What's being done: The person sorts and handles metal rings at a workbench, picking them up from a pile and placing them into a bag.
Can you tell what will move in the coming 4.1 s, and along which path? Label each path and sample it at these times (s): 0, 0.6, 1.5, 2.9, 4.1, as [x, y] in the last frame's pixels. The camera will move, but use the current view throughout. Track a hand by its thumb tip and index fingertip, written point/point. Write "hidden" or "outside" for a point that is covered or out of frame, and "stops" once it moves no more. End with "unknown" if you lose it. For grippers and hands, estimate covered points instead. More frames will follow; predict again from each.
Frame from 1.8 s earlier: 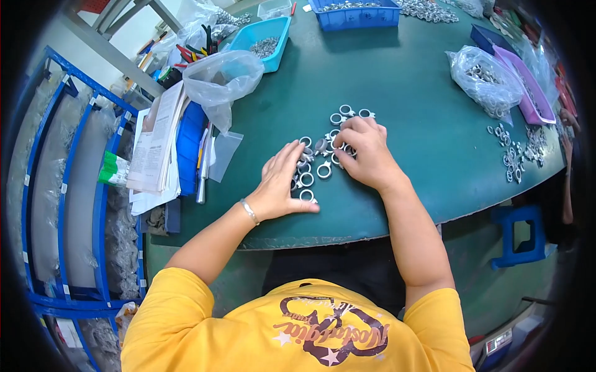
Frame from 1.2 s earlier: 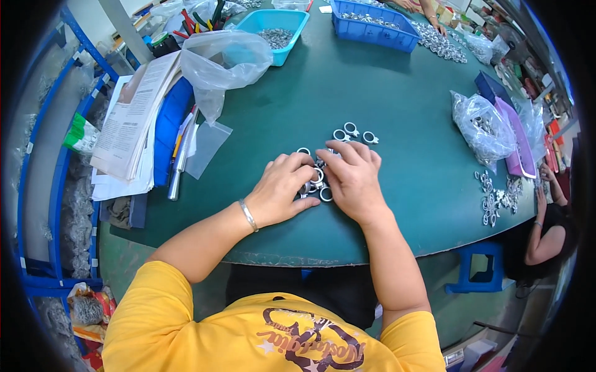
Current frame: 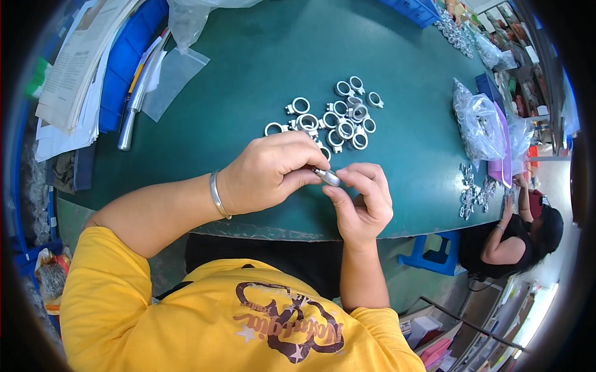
silver metal ring: [327, 177] [331, 175] [363, 172] [324, 167] [327, 168]
left hand: [317, 174]/[321, 166] [314, 157]/[312, 150] [300, 123]/[295, 120] [314, 176]/[316, 171] [310, 163]/[326, 153]
right hand: [323, 186]/[340, 172] [335, 175]/[340, 166] [360, 170]/[365, 154] [332, 166]/[325, 157] [321, 179]/[332, 172]

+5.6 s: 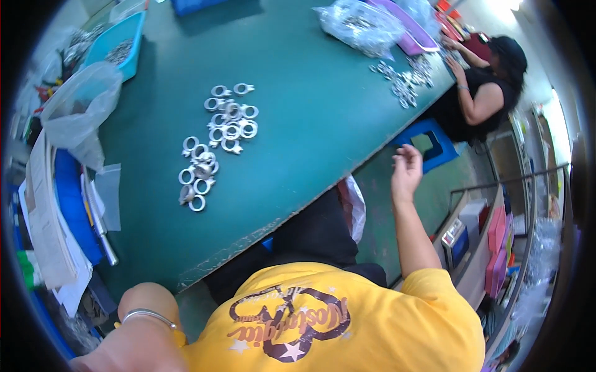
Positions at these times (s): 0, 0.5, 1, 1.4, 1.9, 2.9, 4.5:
handful of silver metal rings: [232, 124] [225, 125] [257, 156] [261, 158] [257, 151] [235, 193] [231, 225]
silver metal ring: hidden hidden hidden hidden hidden [289, 155] [287, 181]
right hand: [394, 157]/[398, 147] [223, 157]/[214, 123] [247, 164]/[245, 145] [252, 166]/[254, 150] [257, 152]/[259, 140] [288, 143]/[286, 137] [292, 192]/[293, 185]

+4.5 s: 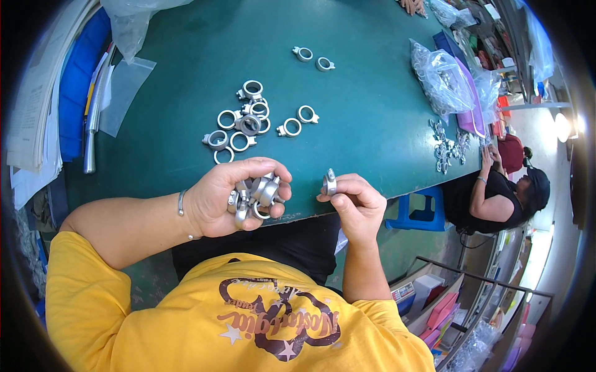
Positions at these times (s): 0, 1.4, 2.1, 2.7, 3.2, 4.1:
silver metal ring: [330, 182] [332, 185] [349, 185] hidden hidden hidden
silver metal ring: [306, 113] [306, 113] [306, 113] [306, 113] [322, 129] [296, 179]
left hand: [264, 161]/[283, 177] [264, 161]/[284, 177] [267, 161]/[285, 178] [267, 164]/[284, 178] [272, 164]/[285, 178] [281, 175]/[287, 178]
right hand: [327, 195]/[332, 188] [321, 199]/[346, 184] [365, 184]/[353, 174] [338, 134]/[330, 133] [317, 136]/[324, 137] [297, 189]/[300, 181]

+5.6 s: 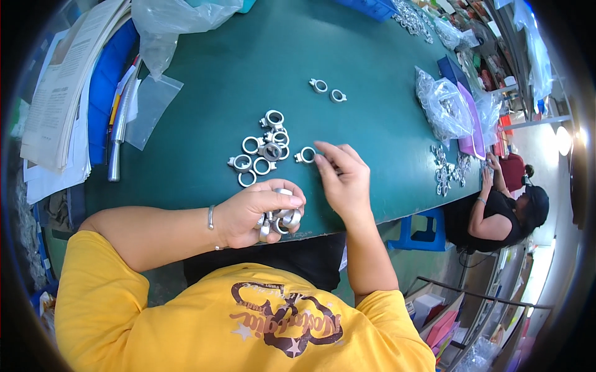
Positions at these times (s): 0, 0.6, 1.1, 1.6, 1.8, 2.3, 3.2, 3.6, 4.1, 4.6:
silver metal ring: hidden [355, 204] [347, 217] [353, 220] [353, 217] [349, 208] hidden hidden hidden hidden
silver metal ring: [307, 154] [332, 189] [346, 192] [353, 187] [354, 184] [350, 182] hidden hidden hidden hidden
silver metal ring: [337, 95] [337, 95] [337, 95] [337, 95] [337, 95] [337, 95] [327, 145] [313, 198] [306, 203] [308, 201]
right hand: [321, 159]/[320, 147] [333, 188]/[348, 184] [348, 191]/[349, 180] [355, 189]/[343, 177] [353, 185]/[342, 171] [349, 178]/[343, 170] [331, 159]/[335, 154] [319, 210]/[322, 202] [309, 213]/[315, 206] [314, 209]/[314, 204]

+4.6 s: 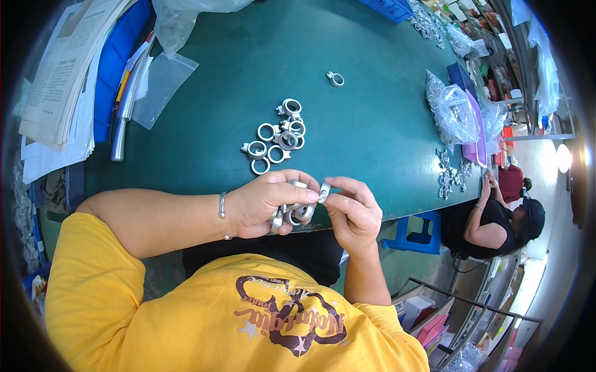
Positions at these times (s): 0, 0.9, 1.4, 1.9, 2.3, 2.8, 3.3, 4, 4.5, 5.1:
handful of silver metal rings: [292, 213] [291, 209] [285, 204] [280, 200] [283, 197] [283, 203] stops
silver metal ring: [324, 193] [333, 194] [366, 189] [401, 239] [346, 244] hidden hidden hidden hidden hidden
silver metal ring: [336, 79] [336, 79] [336, 79] [336, 79] [336, 79] [336, 79] [347, 131] [348, 188] [354, 184] [359, 189]
left hand: [317, 190]/[319, 191] [311, 197]/[315, 191] [303, 189]/[306, 184] [294, 184]/[303, 179] [295, 181]/[302, 176] [297, 188]/[303, 183] [303, 190]/[307, 185] stops
right hand: [325, 201]/[326, 196] [326, 209]/[333, 180] [373, 195]/[347, 171] [407, 222]/[390, 221] [358, 237]/[352, 236] [363, 140]/[364, 130] [348, 142]/[348, 139] [343, 202]/[361, 185] [360, 183]/[351, 169] [354, 191]/[359, 172]

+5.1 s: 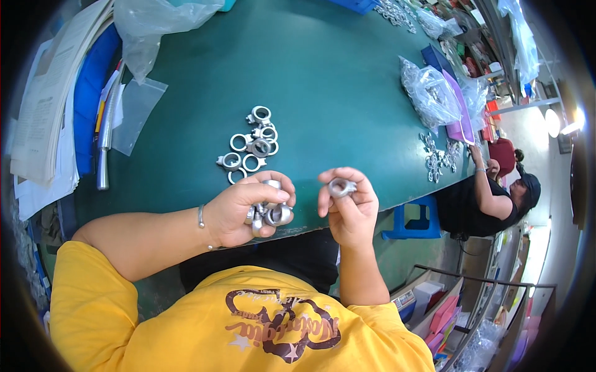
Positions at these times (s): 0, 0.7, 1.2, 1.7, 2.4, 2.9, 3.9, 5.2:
silver metal ring: [340, 187] [324, 168] [328, 195] [332, 196] hidden hidden hidden hidden
dull gray metal ring: [260, 147] [293, 161] [300, 188] [305, 189] [306, 185] [320, 174] hidden hidden
silver metal ring: hidden hidden [267, 135] [267, 135] [267, 135] [267, 135] [297, 175] [299, 194]
left hand: [283, 194]/[288, 188] [283, 167]/[294, 191] [288, 171]/[297, 192] [294, 183]/[298, 193] [292, 189]/[296, 194] [293, 188]/[296, 193] [289, 172]/[296, 191] [294, 189]/[295, 187]
right hand: [336, 190]/[338, 170] [299, 166]/[308, 157] [300, 197]/[315, 181] [313, 189]/[310, 176] [314, 183]/[306, 177] [334, 179]/[320, 157] [309, 188]/[306, 182] [301, 211]/[303, 199]

